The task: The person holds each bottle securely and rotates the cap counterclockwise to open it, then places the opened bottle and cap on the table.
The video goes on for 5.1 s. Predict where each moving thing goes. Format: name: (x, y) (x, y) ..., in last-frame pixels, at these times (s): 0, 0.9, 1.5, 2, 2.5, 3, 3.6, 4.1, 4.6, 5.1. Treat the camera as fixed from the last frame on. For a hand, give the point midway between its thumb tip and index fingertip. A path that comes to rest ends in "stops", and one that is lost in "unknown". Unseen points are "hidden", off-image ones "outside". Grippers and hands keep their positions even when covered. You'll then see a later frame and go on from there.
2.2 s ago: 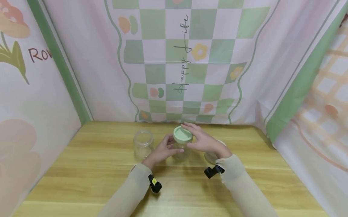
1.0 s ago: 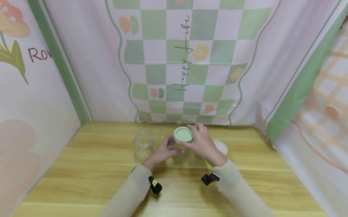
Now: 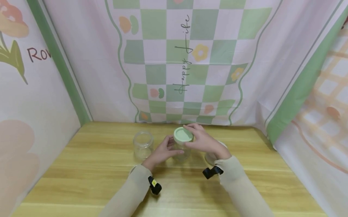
light green jar lid: (183, 135) (184, 135) (184, 135) (184, 135) (185, 133) (188, 137) (190, 145) (194, 157) (187, 171) (184, 174)
right hand: (191, 134) (187, 133) (187, 134) (187, 134) (187, 131) (191, 134) (193, 144) (197, 154) (193, 169) (189, 172)

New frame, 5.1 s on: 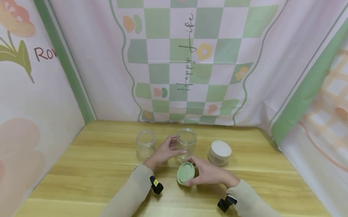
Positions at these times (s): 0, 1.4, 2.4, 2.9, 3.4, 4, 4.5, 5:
left hand: (190, 143) (189, 143) (188, 138) (191, 132) (203, 132) (223, 147) (224, 153) (224, 154)
right hand: (192, 172) (191, 175) (198, 158) (208, 151) (220, 149) (230, 146) stops

